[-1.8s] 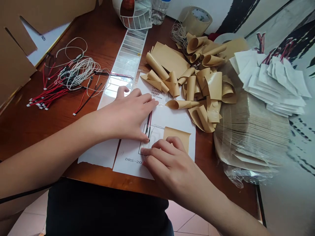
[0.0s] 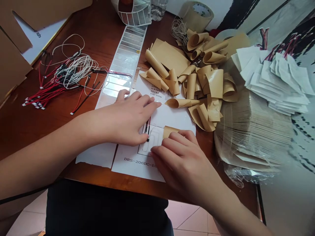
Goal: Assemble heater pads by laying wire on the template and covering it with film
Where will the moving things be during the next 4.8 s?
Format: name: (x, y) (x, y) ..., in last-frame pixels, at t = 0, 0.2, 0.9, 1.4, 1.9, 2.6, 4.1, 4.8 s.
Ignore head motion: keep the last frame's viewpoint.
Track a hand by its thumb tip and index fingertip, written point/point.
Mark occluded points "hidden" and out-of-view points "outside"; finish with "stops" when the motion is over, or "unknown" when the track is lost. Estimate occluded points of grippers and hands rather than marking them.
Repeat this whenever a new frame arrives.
left hand: (148, 134)/(158, 107) (150, 128)/(157, 104) (152, 114)/(158, 95) (150, 123)/(157, 96) (150, 127)/(157, 98) (151, 123)/(156, 98) (144, 142)/(160, 105) (146, 143)/(162, 110)
right hand: (155, 151)/(157, 160) (155, 148)/(159, 160) (151, 134)/(159, 139) (151, 136)/(159, 144) (150, 151)/(152, 151) (158, 141)/(155, 145) (153, 152)/(153, 159) (156, 145)/(152, 153)

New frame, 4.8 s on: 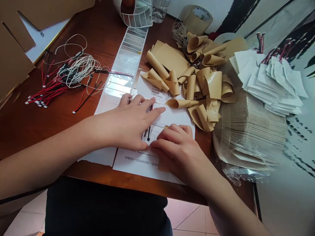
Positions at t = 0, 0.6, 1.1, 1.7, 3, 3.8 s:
left hand: (147, 142)/(163, 110) (147, 141)/(162, 110) (146, 142)/(162, 109) (145, 145)/(162, 109) (149, 138)/(163, 108) (150, 133)/(160, 108)
right hand: (157, 144)/(152, 151) (157, 143)/(151, 148) (156, 142)/(150, 147) (154, 139)/(151, 142) (154, 134)/(155, 137) (156, 132)/(153, 135)

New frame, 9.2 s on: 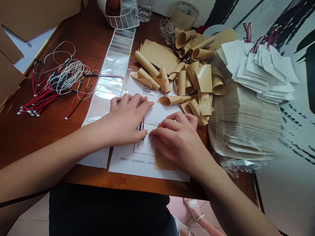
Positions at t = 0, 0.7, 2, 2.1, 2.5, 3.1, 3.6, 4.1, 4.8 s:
right hand: (155, 133)/(151, 138) (154, 134)/(152, 139) (156, 137)/(154, 144) (156, 138)/(152, 143) (160, 139)/(156, 147) (159, 142)/(153, 145) (159, 144)/(151, 146) (156, 146)/(149, 148) (157, 146)/(152, 151)

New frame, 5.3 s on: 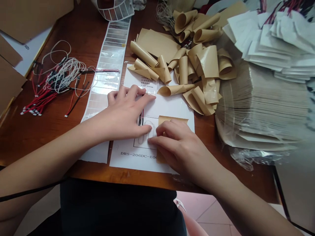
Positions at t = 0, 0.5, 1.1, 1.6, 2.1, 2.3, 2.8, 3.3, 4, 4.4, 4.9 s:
left hand: (149, 126)/(153, 100) (147, 119)/(150, 94) (143, 120)/(152, 91) (144, 120)/(151, 95) (144, 122)/(150, 93) (143, 120)/(151, 94) (146, 115)/(149, 90) (145, 116)/(147, 89) stops
right hand: (158, 140)/(152, 146) (158, 122)/(153, 122) (155, 122)/(149, 121) (157, 124)/(147, 126) (157, 122)/(148, 125) (158, 123)/(148, 125) (156, 121)/(148, 124) (158, 122)/(149, 125) (159, 122)/(155, 123) (160, 126)/(155, 126) (162, 125)/(155, 126)

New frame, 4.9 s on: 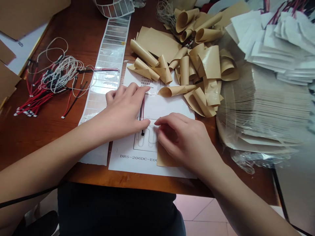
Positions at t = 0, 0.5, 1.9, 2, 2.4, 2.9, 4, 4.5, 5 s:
right hand: (163, 128)/(155, 128) (160, 128)/(153, 132) (162, 127)/(156, 126) (162, 127)/(157, 128) (164, 126)/(158, 128) (164, 131)/(157, 130) (164, 128)/(156, 134) (163, 128)/(156, 134) (163, 127)/(154, 130)

